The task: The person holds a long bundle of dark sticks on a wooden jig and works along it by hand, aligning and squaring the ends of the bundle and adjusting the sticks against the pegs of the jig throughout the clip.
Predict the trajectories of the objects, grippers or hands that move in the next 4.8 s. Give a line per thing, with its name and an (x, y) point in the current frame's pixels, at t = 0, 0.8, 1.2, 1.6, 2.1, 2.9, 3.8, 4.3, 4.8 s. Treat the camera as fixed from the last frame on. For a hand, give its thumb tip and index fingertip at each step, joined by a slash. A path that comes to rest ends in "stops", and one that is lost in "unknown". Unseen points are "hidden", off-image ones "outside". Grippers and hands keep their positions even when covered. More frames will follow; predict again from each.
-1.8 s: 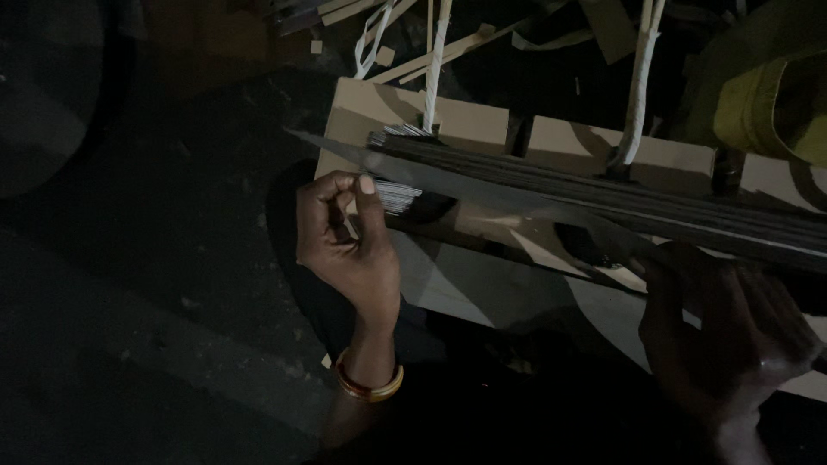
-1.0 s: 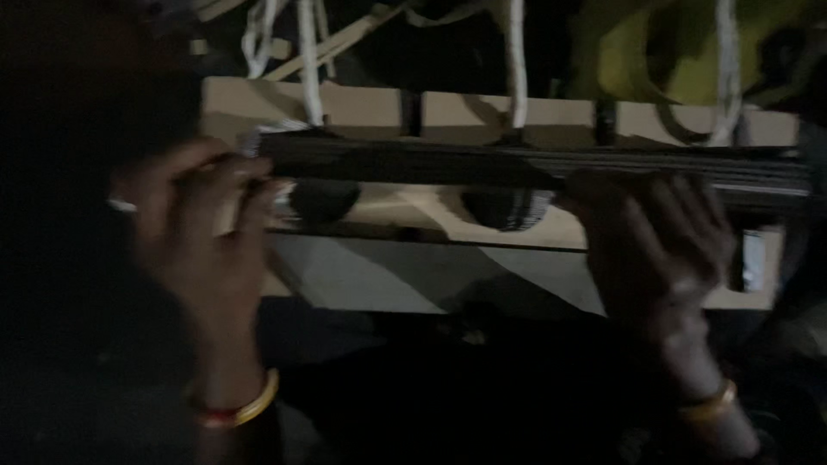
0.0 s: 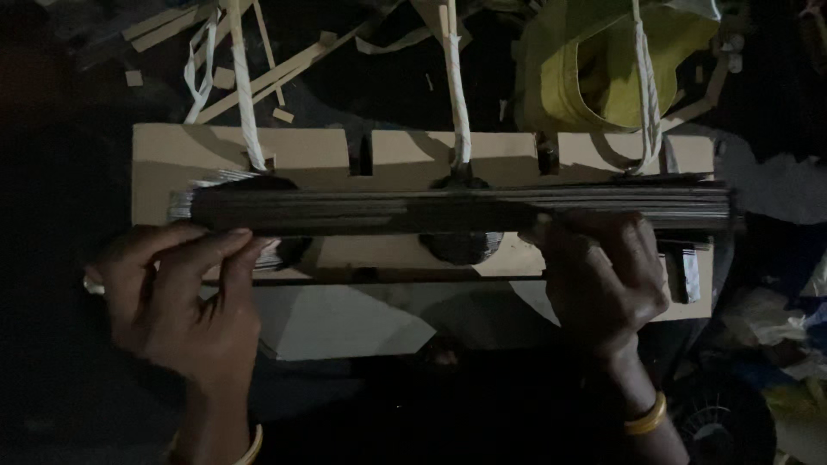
thin grey metal lamination strip: hidden hidden hidden hidden (428, 303) (471, 305) (493, 232) stops
left hand: (262, 242)/(234, 238) (290, 236)/(289, 237) (301, 240)/(285, 244) (424, 329)/(404, 262) (427, 348)/(410, 270) (407, 309)/(456, 291) (452, 299)/(477, 246) (467, 290)/(489, 246) (468, 277)/(504, 242)
right hand: (534, 215)/(540, 220) (558, 224)/(565, 234) (559, 226)/(555, 232) (503, 300)/(512, 265) (469, 316)/(494, 264) (732, 293)/(702, 289) (704, 238)/(695, 241) (703, 245)/(702, 239) (698, 247)/(704, 248)

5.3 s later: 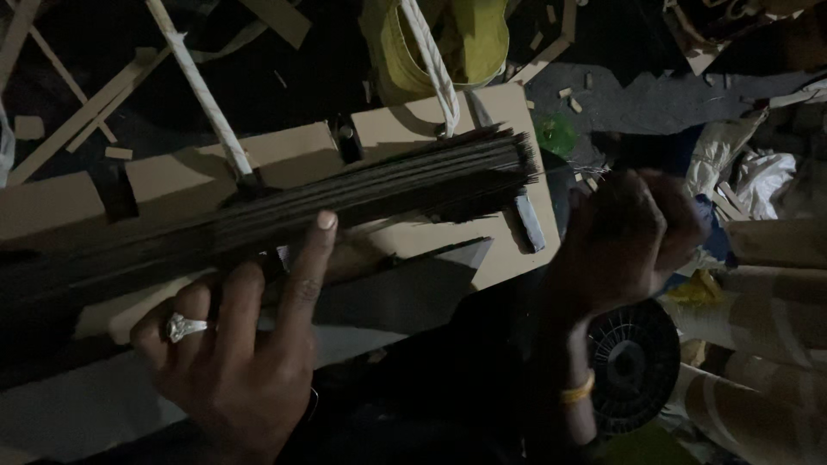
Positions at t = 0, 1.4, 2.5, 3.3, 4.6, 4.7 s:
thin grey metal lamination strip: (297, 235) (274, 232) (249, 229) (249, 233) (241, 224) (235, 230)
left hand: (289, 266)/(310, 219) (186, 259)/(169, 239) (84, 270)/(84, 284) (81, 291)/(96, 293) (97, 272)/(97, 271) (107, 283)/(89, 280)
right hand: (602, 168)/(616, 165) (546, 176)/(550, 171) (477, 173)/(488, 183) (475, 175)/(483, 173) (397, 235)/(316, 201) (396, 212)/(307, 218)

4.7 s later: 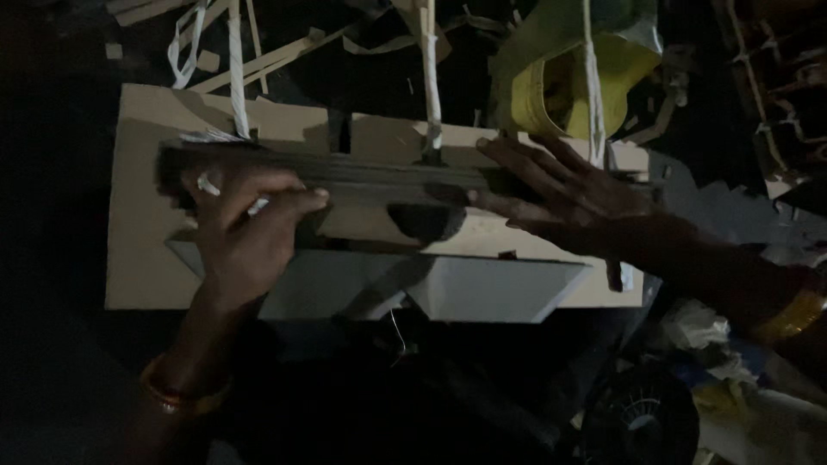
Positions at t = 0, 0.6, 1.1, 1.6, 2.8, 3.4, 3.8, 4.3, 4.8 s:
thin grey metal lamination strip: hidden hidden (392, 275) (391, 278) (401, 207) (404, 194) (421, 202) (424, 194) (426, 195)
left hand: (320, 197)/(320, 190) (326, 229)/(327, 203) (387, 319)/(382, 236) (381, 318)/(376, 242) (149, 168)/(157, 165) (144, 203)/(132, 202) (367, 209)/(356, 169) (399, 195)/(394, 189) (425, 191)/(425, 176)
right hand: (517, 222)/(468, 200) (510, 233)/(466, 218) (447, 328)/(461, 257) (431, 303)/(445, 247) (463, 239)/(472, 215) (483, 218)/(503, 209) (491, 215)/(506, 207) (483, 210)/(500, 198) (486, 203)/(514, 205)

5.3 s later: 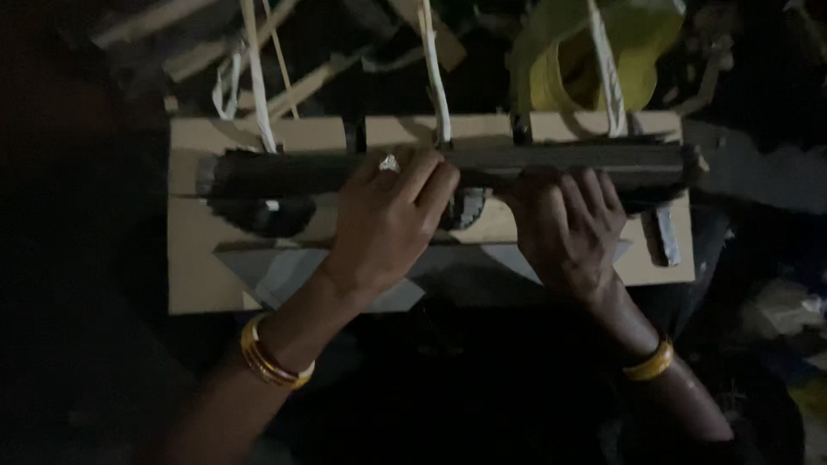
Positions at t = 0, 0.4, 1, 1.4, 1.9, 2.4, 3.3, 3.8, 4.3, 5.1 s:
thin grey metal lamination strip: (455, 180) (453, 170) (440, 182) (439, 185) hidden hidden hidden hidden hidden hidden
thin grey metal lamination strip: hidden hidden hidden hidden hidden hidden (434, 265) (453, 261) (493, 188) (451, 194)
left hand: (440, 174)/(439, 164) (440, 172)/(441, 148) (403, 203)/(419, 117) (409, 202)/(429, 110) (419, 172)/(440, 96) (452, 229)/(458, 149) (421, 321)/(407, 241) (396, 277)/(429, 260) (459, 208)/(484, 180) (461, 198)/(459, 176)
right hand: (507, 182)/(527, 177) (499, 186)/(522, 166) (534, 193)/(506, 149) (532, 190)/(505, 152) (555, 189)/(518, 148) (561, 203)/(557, 149) (464, 292)/(490, 234) (673, 238)/(656, 237) (742, 182)/(719, 176) (710, 208)/(719, 192)

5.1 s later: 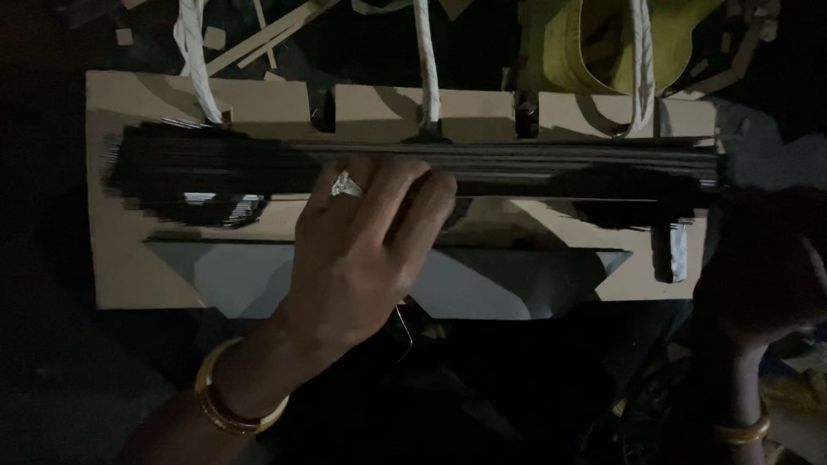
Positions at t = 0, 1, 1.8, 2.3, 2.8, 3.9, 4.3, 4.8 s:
left hand: (439, 205)/(437, 180) (414, 200)/(398, 96) (402, 188)/(395, 90) (391, 200)/(389, 98) (399, 244)/(392, 168) (388, 316)/(361, 233) (368, 312)/(346, 241) (365, 307)/(340, 242)
right hand: (724, 221)/(739, 205) (613, 213)/(651, 136) (571, 199)/(510, 174) (543, 190)/(490, 178) (533, 212)/(527, 188) (429, 309)/(456, 257) (420, 316)/(441, 261) (414, 318)/(433, 256)

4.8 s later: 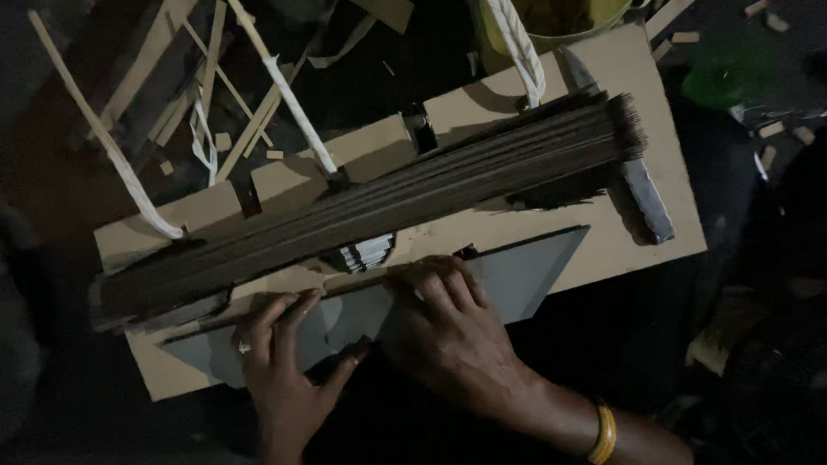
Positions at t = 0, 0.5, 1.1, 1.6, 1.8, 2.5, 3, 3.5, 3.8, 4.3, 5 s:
left hand: (357, 347)/(314, 296) (348, 351)/(305, 303) (349, 351)/(302, 303) (354, 348)/(310, 299) (367, 345)/(321, 293) (374, 347)/(341, 275) (308, 284)/(270, 256) (322, 278)/(289, 245) (318, 319)/(282, 286) (316, 318)/(263, 280) (357, 313)/(306, 279)
right hand: (394, 349)/(389, 288) (393, 357)/(391, 315) (388, 355)/(395, 315) (397, 350)/(398, 311) (403, 348)/(399, 273) (458, 307)/(441, 260) (473, 292)/(450, 247) (461, 278)/(439, 234) (460, 291)/(435, 248) (446, 330)/(421, 267) (439, 332)/(413, 267)

